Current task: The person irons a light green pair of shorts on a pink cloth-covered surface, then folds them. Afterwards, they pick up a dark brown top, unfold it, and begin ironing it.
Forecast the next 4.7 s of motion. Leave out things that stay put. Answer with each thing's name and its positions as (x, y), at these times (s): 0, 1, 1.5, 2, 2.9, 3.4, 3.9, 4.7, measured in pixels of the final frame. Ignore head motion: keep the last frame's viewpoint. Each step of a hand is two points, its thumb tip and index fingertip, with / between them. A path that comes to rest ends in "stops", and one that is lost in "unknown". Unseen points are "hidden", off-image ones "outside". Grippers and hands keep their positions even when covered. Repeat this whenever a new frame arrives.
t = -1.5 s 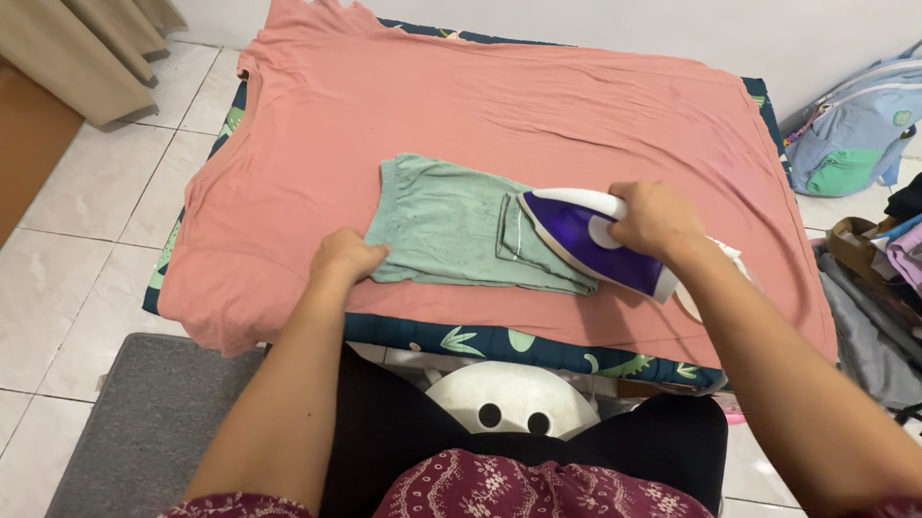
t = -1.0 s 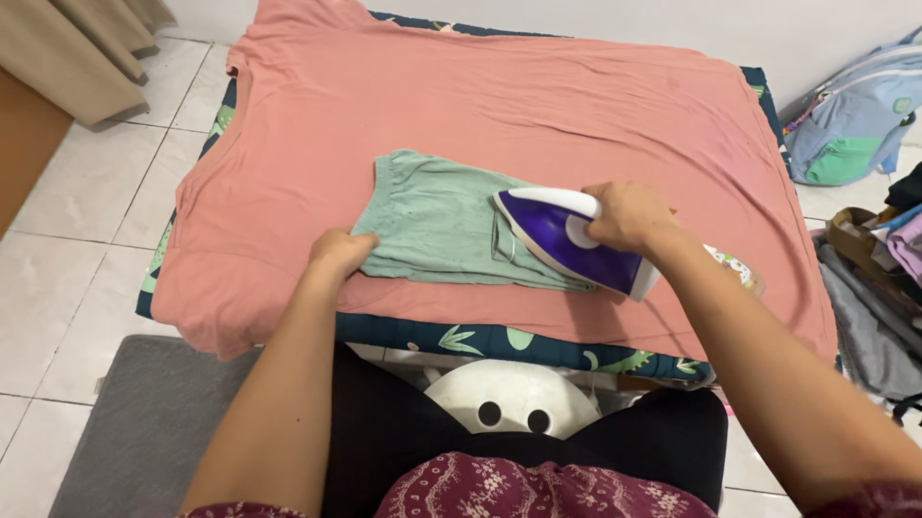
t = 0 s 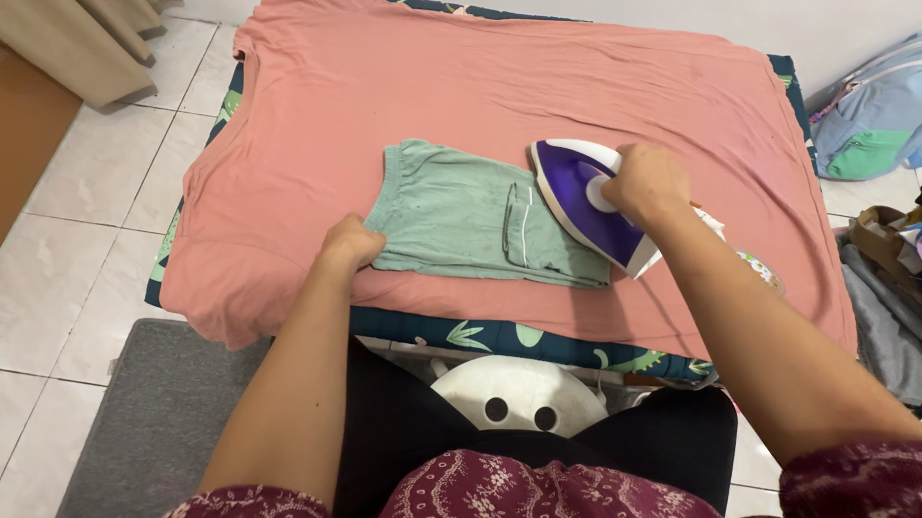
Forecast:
purple and white iron: (595, 204) (688, 232) (711, 229) stops
light green shorts: (483, 216) (489, 216) (495, 212) (553, 201) (573, 220) (604, 207) (626, 213) (572, 165)
left hand: (377, 238)/(356, 220) (381, 236)/(356, 221) (406, 202)/(401, 205) (551, 201)/(551, 140) (527, 239)/(497, 233) (551, 215)/(571, 217) (540, 192)/(570, 229) (494, 188)/(474, 138)
right hand: (611, 188)/(615, 172) (696, 216)/(715, 200) (662, 170)/(681, 134) (580, 166)/(550, 171) (592, 235)/(620, 246) (679, 213)/(601, 214) (636, 211)/(617, 200) (604, 181)/(606, 150)

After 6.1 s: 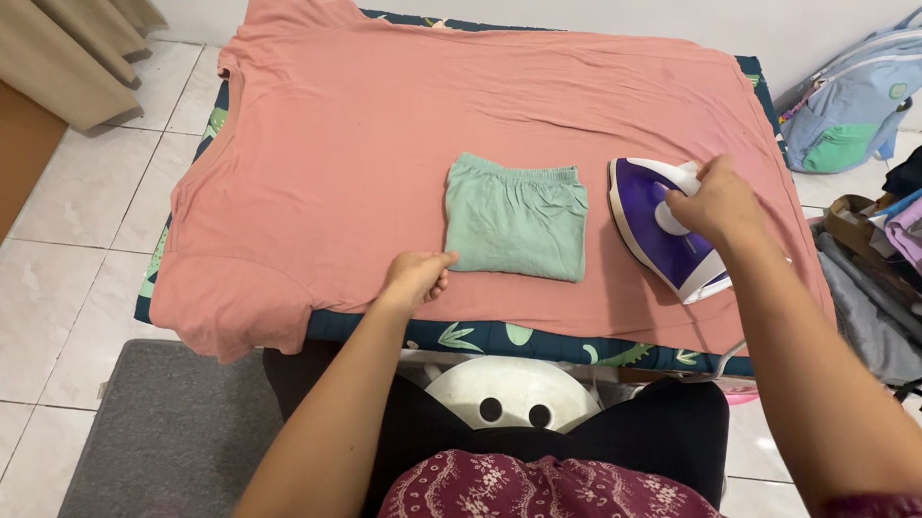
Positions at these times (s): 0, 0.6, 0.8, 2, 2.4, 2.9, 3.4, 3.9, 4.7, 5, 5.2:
purple and white iron: (673, 227) (621, 206) (570, 228) (524, 264) (546, 242) (555, 213) (568, 247) (570, 258) (632, 268) (670, 268) (676, 255)
left hand: (455, 256)/(448, 269) (452, 256)/(452, 265) (451, 254)/(453, 265) (450, 254)/(454, 263) (458, 256)/(453, 266) (454, 255)/(455, 264) (453, 252)/(453, 260) (452, 254)/(456, 262) (490, 238)/(468, 242) (500, 231)/(465, 234) (499, 234)/(468, 234)
right hand: (666, 199)/(708, 178) (617, 173)/(642, 191) (562, 190)/(591, 203) (535, 252)/(528, 234) (562, 226)/(558, 209) (574, 198)/(564, 181) (583, 230)/(571, 213) (588, 241)/(584, 228) (652, 251)/(652, 235) (685, 254)/(701, 239) (692, 242)/(706, 227)

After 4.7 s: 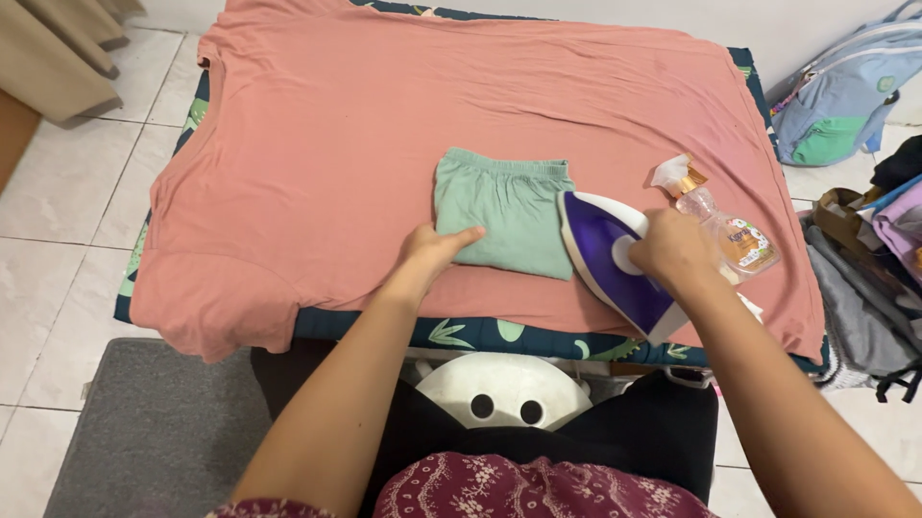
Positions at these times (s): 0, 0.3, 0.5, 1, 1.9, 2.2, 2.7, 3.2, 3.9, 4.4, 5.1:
purple and white iron: (624, 265) (661, 263) (667, 251) (685, 230) (712, 225) stops
light green shorts: (503, 214) (507, 212) (510, 214) (511, 216) (510, 212) (520, 235) (500, 267) (442, 284) (307, 191) (277, 212) (276, 217)
left hand: (481, 236)/(458, 240) (490, 228)/(455, 231) (490, 231)/(458, 231) (487, 233)/(464, 231) (493, 218)/(493, 217) (515, 250)/(518, 247) (380, 240)/(464, 240) (417, 275)/(431, 252) (294, 204)/(297, 166) (241, 213)/(230, 193) (236, 185)/(199, 203)
right hand: (643, 246)/(643, 231) (676, 249)/(691, 234) (683, 237)/(696, 222) (694, 211)/(712, 202) (564, 241)/(554, 291) (545, 240)/(525, 249) (534, 261)/(523, 251) (485, 268)/(473, 272) (441, 275)/(435, 253) (446, 283)/(445, 257) (450, 285)/(441, 261)

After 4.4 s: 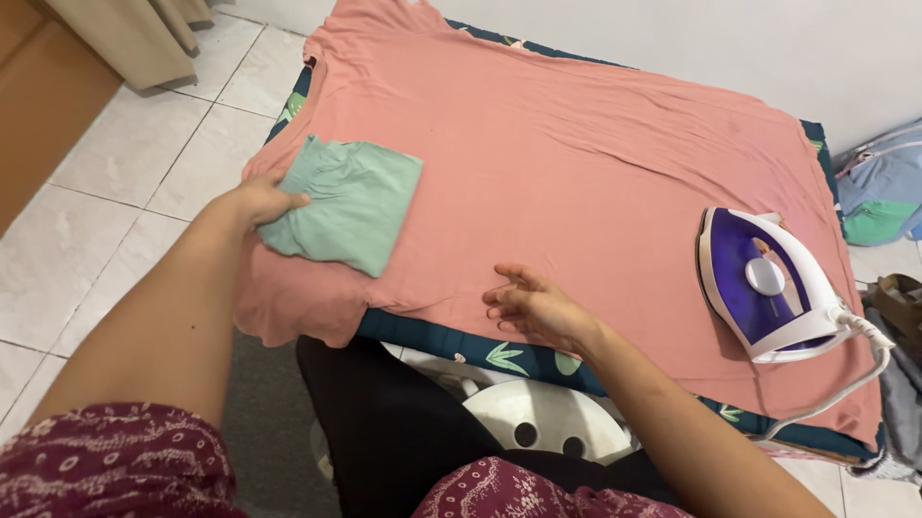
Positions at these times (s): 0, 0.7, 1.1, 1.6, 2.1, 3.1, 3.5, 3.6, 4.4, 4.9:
left hand: (309, 198)/(300, 178) (311, 172)/(271, 183) (321, 154)/(275, 133) (430, 231)/(410, 180) (402, 189)/(390, 176) (600, 237)/(593, 179) (695, 254)/(701, 184) (714, 261)/(726, 190) (816, 325)/(851, 257) (820, 330)/(858, 259)
right hand: (501, 296)/(499, 270) (503, 299)/(493, 274) (499, 305)/(493, 274) (500, 307)/(491, 274) (501, 307)/(493, 274) (604, 273)/(621, 216) (694, 268)/(741, 209) (715, 273)/(771, 214) outside outside

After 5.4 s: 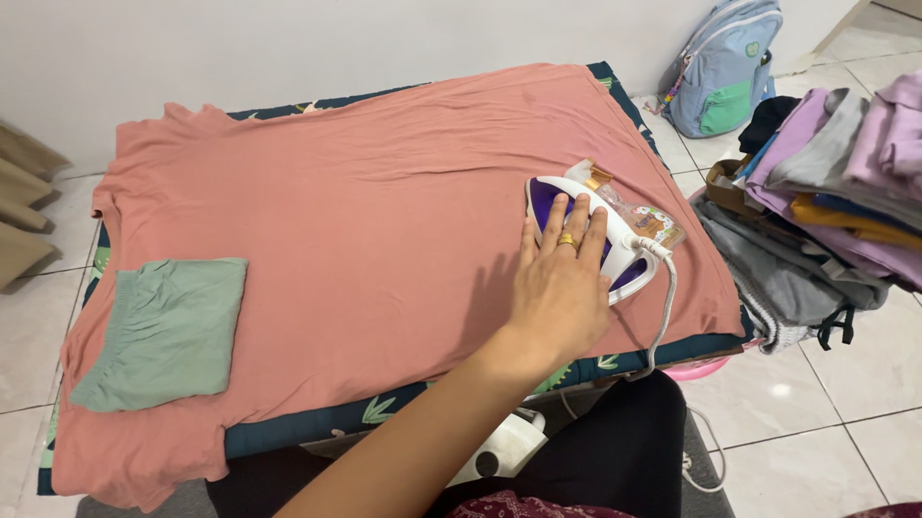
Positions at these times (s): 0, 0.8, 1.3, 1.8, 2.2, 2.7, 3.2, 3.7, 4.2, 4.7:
purple and white iron: (595, 233) (595, 233) (595, 233) (595, 233) (595, 233) (573, 235) (557, 232) (477, 272) stops
dark brown top: hidden hidden (745, 103) (455, 262) (400, 298) (391, 298) (393, 298) (388, 291) (388, 292) (383, 301)
left hand: (604, 283)/(596, 211) (599, 284)/(585, 211) (554, 256)/(522, 190) (401, 282)/(410, 251) (335, 286)/(332, 255) (324, 318)/(339, 309) (341, 310)/(344, 301) (295, 276)/(308, 262) (284, 302)/(283, 300) (365, 302)/(362, 263)
right hand: (848, 183)/(865, 180) (855, 151)/(856, 150) (819, 54)/(806, 46) (496, 180)/(474, 180) (488, 224)/(488, 211) (600, 202)/(610, 181) (597, 195)/(610, 184) (451, 281)/(483, 253) (473, 248)/(481, 245) (426, 292)/(431, 274)

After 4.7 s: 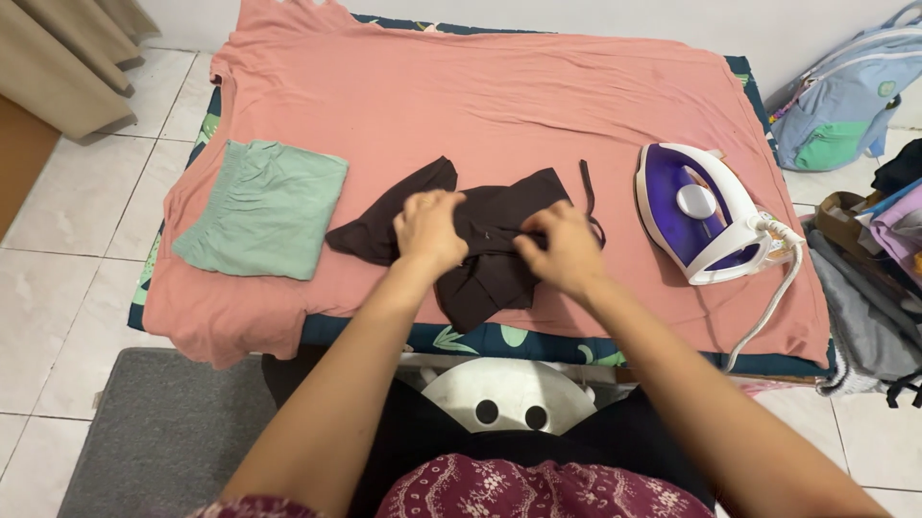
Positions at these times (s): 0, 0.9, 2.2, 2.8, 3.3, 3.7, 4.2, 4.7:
dark brown top: (480, 242) (481, 241) (508, 182) (500, 122) (495, 140) (486, 145) (478, 158) (475, 167)
left hand: (453, 240)/(461, 200) (477, 169)/(467, 168) (383, 126)/(405, 143) (359, 144)/(373, 115) (363, 206)/(345, 206) (313, 175)/(310, 179) (314, 198)/(305, 201) (302, 207)/(289, 192)
right hand: (520, 245)/(529, 229) (538, 235)/(533, 213) (656, 112)/(611, 129) (653, 161)/(650, 137) (606, 246)/(599, 214) (603, 238)/(602, 208) (595, 226)/(624, 214) (614, 257)/(627, 259)

